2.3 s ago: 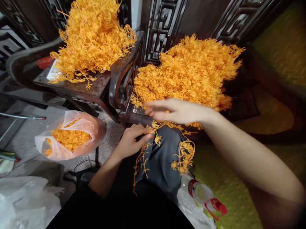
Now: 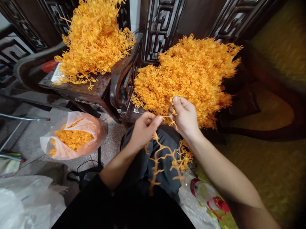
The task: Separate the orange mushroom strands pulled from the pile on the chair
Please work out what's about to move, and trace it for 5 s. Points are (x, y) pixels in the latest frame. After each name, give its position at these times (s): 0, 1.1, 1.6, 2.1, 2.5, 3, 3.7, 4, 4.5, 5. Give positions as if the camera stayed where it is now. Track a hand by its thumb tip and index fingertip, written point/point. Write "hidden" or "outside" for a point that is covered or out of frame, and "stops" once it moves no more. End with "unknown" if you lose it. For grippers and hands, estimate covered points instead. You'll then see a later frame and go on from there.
orange branching mushroom strand: (162, 148) (122, 146) hidden hidden hidden hidden hidden hidden hidden hidden
curled orange mushroom strand cluster: (185, 155) (185, 155) (185, 155) (185, 155) (171, 151) (156, 149) (151, 141) (152, 140) (153, 142) (150, 145)
left hand: (160, 117)/(155, 122) (113, 122)/(116, 125) unknown
right hand: (174, 94)/(175, 106) (185, 49)/(196, 56) unknown

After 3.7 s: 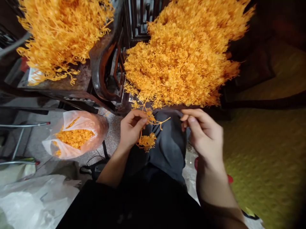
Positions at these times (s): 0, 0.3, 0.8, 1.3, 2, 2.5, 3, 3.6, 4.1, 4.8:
curled orange mushroom strand cluster: (148, 130) (149, 130) (151, 132) (148, 135) (147, 138) (148, 138) (149, 140) stops
left hand: (146, 118)/(144, 117) (146, 119)/(146, 119) (148, 125)/(150, 126) (145, 125)/(146, 127) (144, 128)/(143, 129) (145, 130)/(144, 131) (147, 136)/(147, 136) (153, 133)/(152, 134) (151, 136)/(149, 136) (147, 130)/(144, 131)
right hand: (190, 117)/(185, 110) (159, 118)/(167, 122) (162, 116)/(158, 115) (182, 99)/(179, 100) (178, 90)/(174, 87) (187, 79)/(183, 90) (170, 78)/(171, 90) (159, 97)/(152, 112) (164, 96)/(149, 103) (175, 74)/(173, 81)

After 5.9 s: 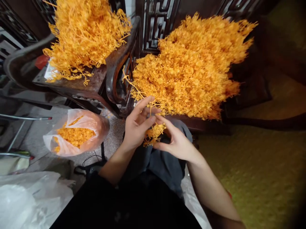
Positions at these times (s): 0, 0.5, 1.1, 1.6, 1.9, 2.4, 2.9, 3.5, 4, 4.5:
curled orange mushroom strand cluster: (151, 124) (154, 141) (155, 141) (149, 138) (141, 136) (151, 136) (147, 136) (145, 136) stops
left hand: (158, 118)/(152, 100) (141, 132)/(141, 129) (168, 135)/(163, 130) (161, 123)/(159, 118) (151, 123)/(149, 121) (157, 122)/(153, 120) (157, 124)/(156, 122) (153, 121)/(152, 119) (150, 122)/(149, 122) (153, 121)/(152, 120)
right hand: (157, 139)/(155, 116) (179, 135)/(172, 134) (169, 128)/(179, 111) (169, 103)/(170, 115) (190, 84)/(188, 92) (152, 118)/(161, 90) (155, 102)/(159, 107) (180, 83)/(173, 82) (197, 71)/(195, 80) (152, 111)/(154, 114)

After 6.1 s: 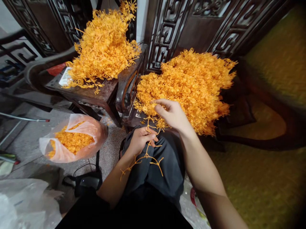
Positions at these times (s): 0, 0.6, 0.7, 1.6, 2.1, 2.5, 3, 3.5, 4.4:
left hand: (156, 135)/(156, 134) (156, 136)/(155, 135) (157, 136)/(156, 135) (156, 137)/(155, 138) (155, 137)/(155, 139) (154, 138)/(154, 140) (154, 138)/(153, 141) (155, 138)/(154, 139) (156, 143)/(155, 144)
right hand: (154, 101)/(157, 107) (164, 96)/(162, 91) (157, 103)/(153, 99) (169, 103)/(169, 109) (170, 103)/(172, 112) (177, 100)/(174, 108) (182, 101)/(180, 106) (177, 100)/(181, 105) (169, 121)/(173, 122)

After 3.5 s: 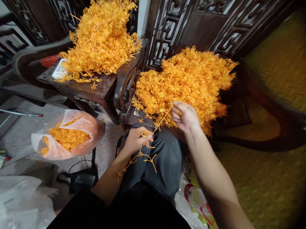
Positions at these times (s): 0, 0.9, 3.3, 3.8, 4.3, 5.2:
curled orange mushroom strand cluster: (142, 148) (143, 151) (163, 143) hidden hidden hidden
left hand: (153, 137)/(152, 138) (153, 142)/(152, 143) (155, 146)/(162, 145) unknown
right hand: (176, 99)/(181, 104) (168, 121)/(172, 122) (201, 101)/(193, 95) (142, 131)/(142, 120) (140, 58)/(137, 55) outside

